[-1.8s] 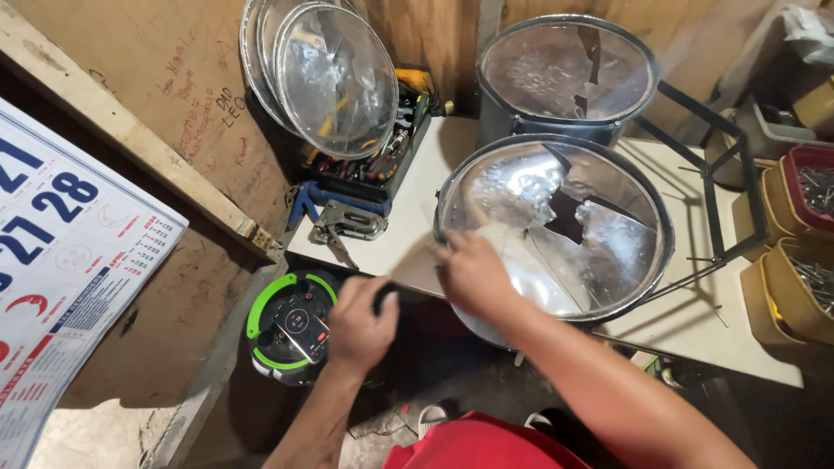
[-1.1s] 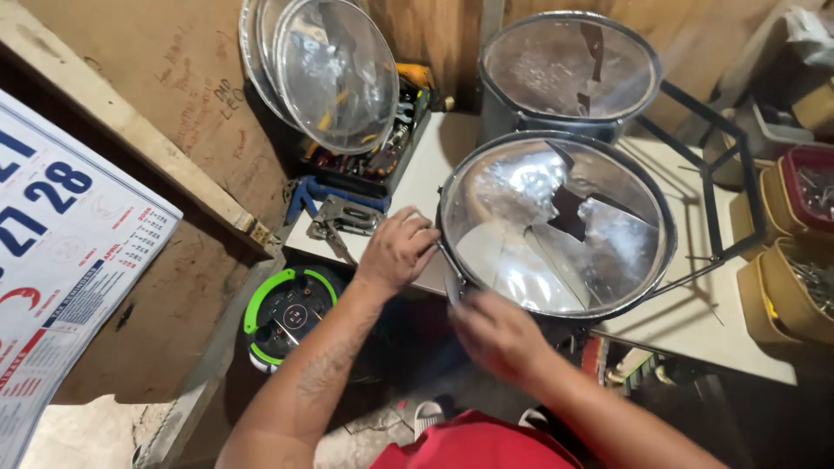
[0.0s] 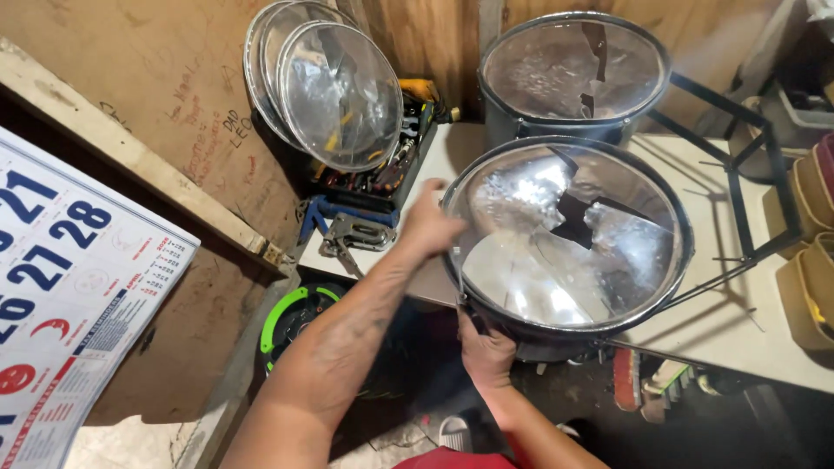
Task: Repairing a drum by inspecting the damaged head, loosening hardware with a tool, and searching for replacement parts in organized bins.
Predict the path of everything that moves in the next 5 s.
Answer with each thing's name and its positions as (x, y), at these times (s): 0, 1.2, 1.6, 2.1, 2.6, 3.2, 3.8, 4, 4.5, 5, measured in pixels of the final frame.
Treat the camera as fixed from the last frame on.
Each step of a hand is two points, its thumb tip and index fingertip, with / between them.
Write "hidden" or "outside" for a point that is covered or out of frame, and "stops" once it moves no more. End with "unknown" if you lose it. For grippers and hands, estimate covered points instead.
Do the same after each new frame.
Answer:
long L-shaped metal wrench: hidden (468, 225) (519, 255) (457, 316) (440, 300) (452, 287) (410, 251) (442, 297) (443, 311) (444, 325)
left hand: (464, 229)/(447, 184) (467, 300)/(464, 298) (462, 307)/(464, 301) (454, 326)/(451, 302) (448, 299)/(450, 291) (460, 285)/(468, 287) (459, 283)/(465, 290) (446, 316)/(457, 308) (500, 268)/(550, 259) (432, 354)/(427, 349)
right hand: (456, 305)/(462, 322) (483, 236)/(486, 234) (515, 262)/(510, 256) (466, 318)/(467, 311) (444, 338)/(445, 328) (462, 308)/(461, 328) (464, 311)/(465, 322) (466, 308)/(467, 312) (467, 320)/(473, 315) (454, 337)/(448, 335)

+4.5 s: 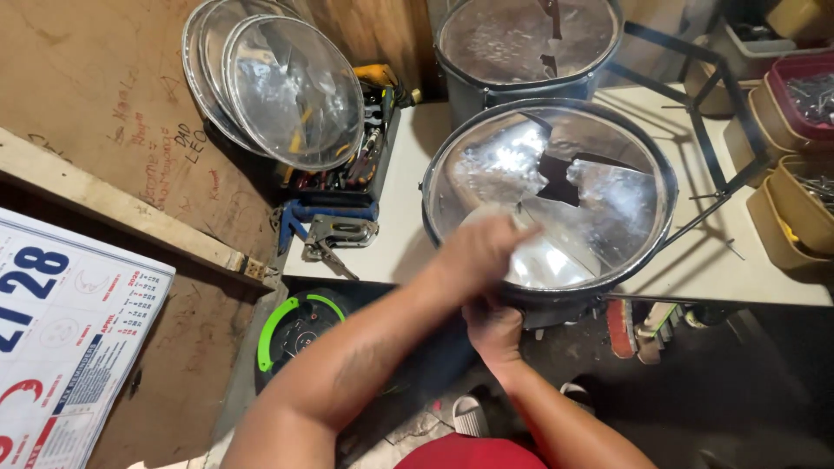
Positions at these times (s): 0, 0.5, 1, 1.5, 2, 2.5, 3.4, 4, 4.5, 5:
long L-shaped metal wrench: (448, 294) (450, 308) (478, 276) (406, 234) (443, 255) (494, 283) (578, 213) (607, 205) (613, 212) (605, 221)
left hand: (497, 241)/(545, 223) (445, 339)/(438, 335) (477, 307)/(473, 299) (467, 285)/(470, 283) (470, 290)/(463, 284) (472, 286)/(468, 284) (470, 283)/(468, 278) (465, 284)/(466, 276) stops
right hand: (470, 299)/(475, 293) (464, 318)/(456, 317) (497, 293)/(490, 281) (439, 260)/(443, 264) (467, 329)/(470, 329) (495, 305)/(483, 310) (549, 232)/(553, 216) (581, 231)/(579, 217) (587, 239)/(584, 223) (579, 244)/(577, 231)

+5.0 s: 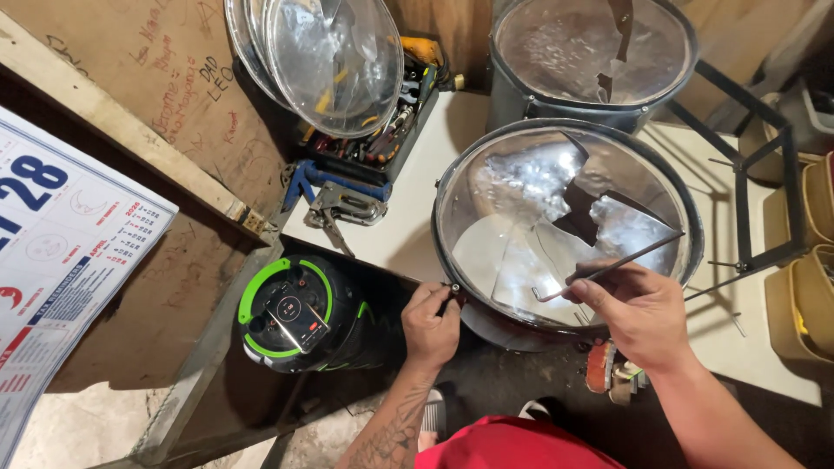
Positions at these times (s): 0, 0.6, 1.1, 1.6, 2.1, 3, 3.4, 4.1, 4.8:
long L-shaped metal wrench: (609, 268) (616, 269) (618, 270) (433, 289) (427, 291) (436, 305) (435, 303) (443, 304) (437, 309)
right hand: (575, 286)/(577, 270) (583, 290)/(586, 271) (586, 293)/(585, 272) (455, 289)/(460, 281) (455, 290)/(464, 286) (460, 296)/(471, 291) (459, 294)/(468, 288) (454, 293)/(469, 288) (457, 288)/(472, 290)

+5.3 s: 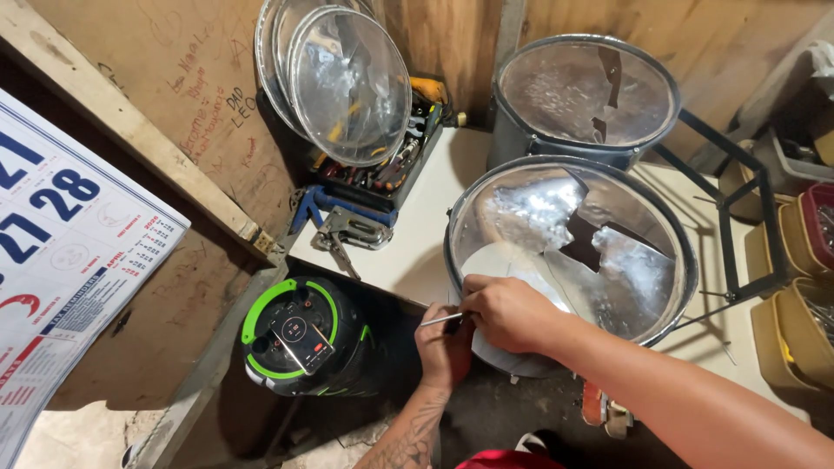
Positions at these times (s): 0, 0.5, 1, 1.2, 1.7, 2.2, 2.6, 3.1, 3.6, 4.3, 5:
long L-shaped metal wrench: (444, 319) (448, 324) (445, 318) (490, 267) (443, 379) (441, 402) (540, 407) (676, 414) (687, 412) (650, 412) (489, 380)
small thin metal pin: (728, 353) (728, 353) (728, 353) (728, 353) (728, 353) (728, 353) (723, 341) (718, 329) (732, 356) hidden hidden
left hand: (471, 314)/(469, 325) (470, 313)/(473, 317) (475, 315)/(468, 317) (455, 320)/(447, 314) (420, 362)/(431, 344) (431, 419)/(422, 415) (466, 375)/(482, 364) (644, 425)/(667, 412) (665, 423)/(679, 406) (655, 436)/(657, 409) (489, 380)/(491, 373)
right hand: (476, 316)/(467, 318) (472, 313)/(478, 310) (469, 321)/(469, 307) (486, 276)/(480, 274) (463, 393)/(458, 388) (451, 412)/(444, 398) (530, 404)/(525, 396) (698, 336)/(708, 325) (725, 369)/(721, 377) (701, 417)/(680, 421) (501, 382)/(502, 401)

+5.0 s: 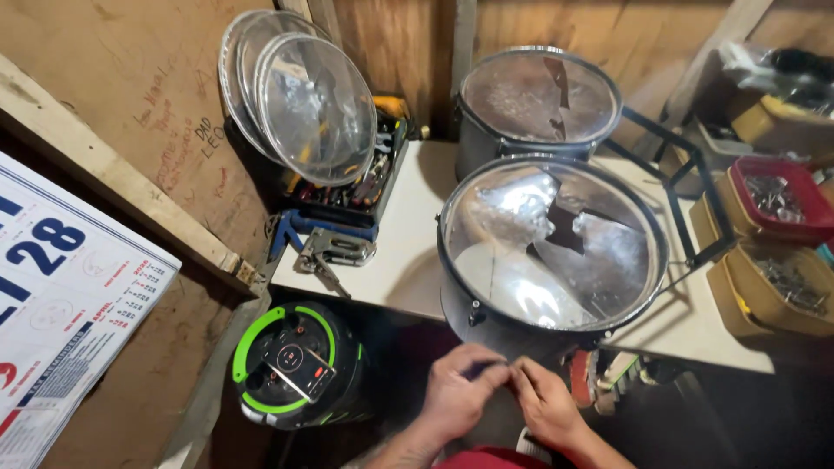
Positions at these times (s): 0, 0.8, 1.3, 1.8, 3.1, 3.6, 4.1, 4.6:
long L-shaped metal wrench: (502, 367) (612, 339) (612, 342) (614, 343) (539, 377) (478, 332) stops
left hand: (504, 365)/(505, 359) (466, 302)/(476, 302) (478, 321)/(487, 311) (499, 292)/(497, 285) (475, 306)/(471, 289) (475, 321)/(479, 304) (491, 285)/(497, 273) (476, 330)/(469, 325)
right hand: (511, 368)/(514, 387) (588, 342)/(599, 315) (595, 342)/(605, 316) (596, 343)/(606, 317) (522, 376)/(521, 356) (472, 340)/(478, 336) (459, 317)/(465, 322) (464, 332)/(464, 333)

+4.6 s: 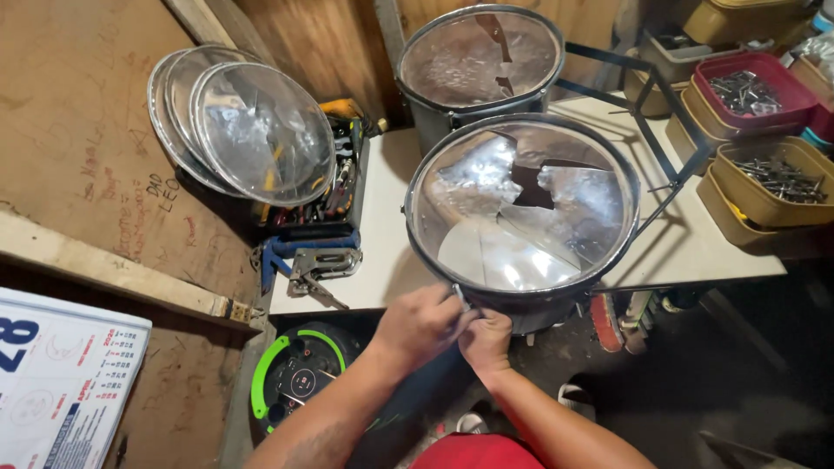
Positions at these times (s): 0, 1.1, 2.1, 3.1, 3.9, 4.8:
large drum with torn head: (521, 207) (521, 207) (521, 207) (521, 207) (500, 217) (584, 252)
small drum with cracked head: (480, 61) (480, 61) (480, 61) (480, 61) (480, 61) (462, 102)
black metal drum carrier frame: (639, 111) (639, 111) (639, 111) (639, 111) (639, 111) (622, 97)
long L-shaped metal wrench: (472, 313) (467, 304) (472, 313) (609, 348) hidden hidden
small thin metal pin: (459, 294) (417, 315) hidden hidden hidden hidden
left hand: (463, 313)/(455, 311) (417, 298)/(423, 289) (460, 296)/(453, 288) (599, 338)/(594, 327) (429, 214)/(407, 221) (526, 306)/(496, 317)
right hand: (463, 315)/(465, 317) (451, 299)/(457, 298) (455, 300)/(472, 331) (594, 347)/(601, 314) (782, 186)/(793, 184) (697, 321)/(698, 299)

